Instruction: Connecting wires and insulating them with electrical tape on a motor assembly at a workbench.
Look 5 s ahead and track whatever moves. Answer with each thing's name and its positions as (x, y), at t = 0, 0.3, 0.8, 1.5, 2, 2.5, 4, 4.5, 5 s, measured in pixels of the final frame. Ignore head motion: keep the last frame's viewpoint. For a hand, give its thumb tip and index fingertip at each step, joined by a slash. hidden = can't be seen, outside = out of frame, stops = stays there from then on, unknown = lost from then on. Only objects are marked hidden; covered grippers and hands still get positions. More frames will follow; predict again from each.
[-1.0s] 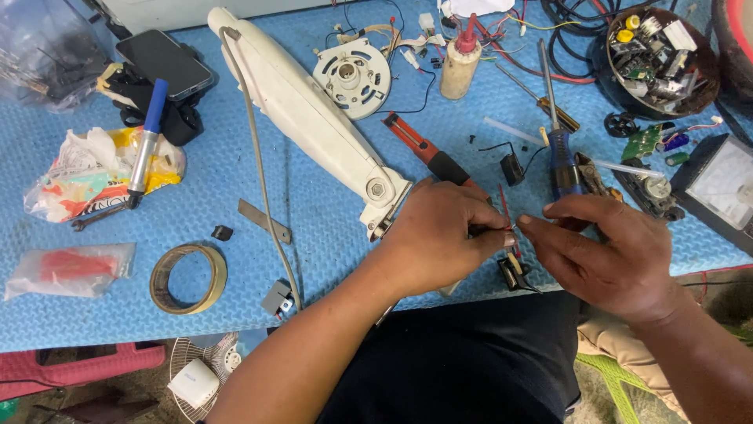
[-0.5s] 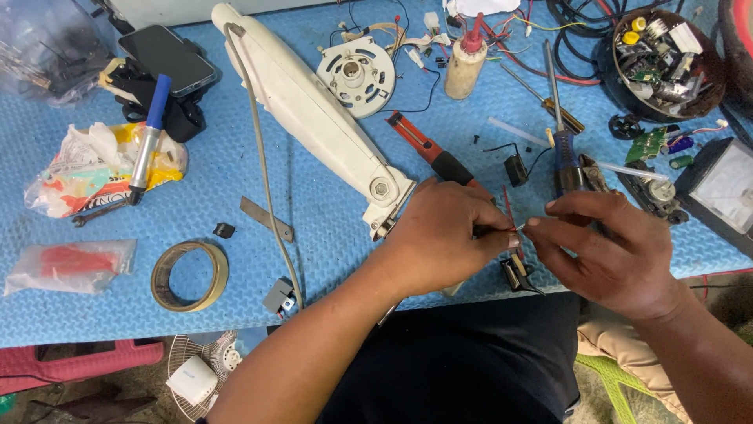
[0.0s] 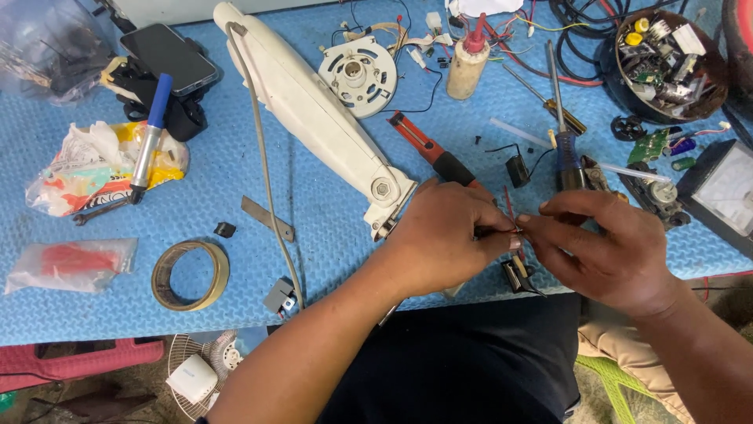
right hand: (535, 237)/(525, 225) (535, 249)/(529, 225) (534, 238)/(526, 255) (550, 256)/(530, 234) (539, 226)/(532, 236) (544, 245)/(548, 229) (543, 253)/(535, 238) (537, 238)/(520, 248) (537, 252)/(535, 228)

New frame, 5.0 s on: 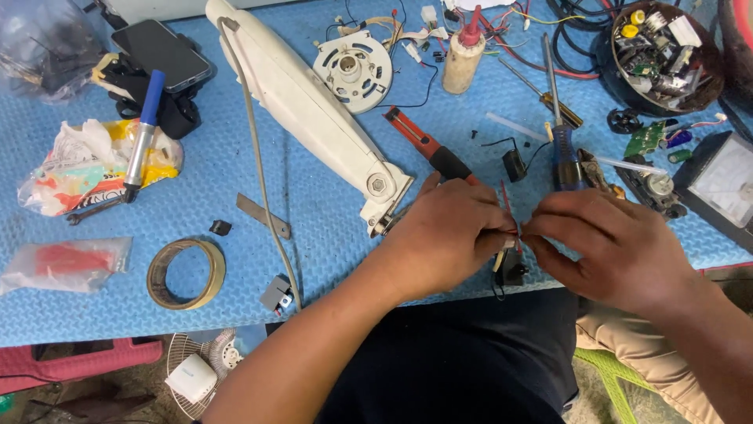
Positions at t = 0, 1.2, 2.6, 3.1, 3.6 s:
roll of yellowish tape: (186, 272) (186, 272) (186, 272) (220, 266) (199, 264)
thin red and black motor wires: (516, 233) (515, 231) (488, 233) (488, 233) hidden
left hand: (509, 238)/(511, 242) (504, 240)/(508, 239) (502, 232)/(498, 217) (230, 263)/(209, 254) (175, 307)/(167, 288)
right hand: (534, 247)/(531, 224) (529, 218)/(539, 245) unknown

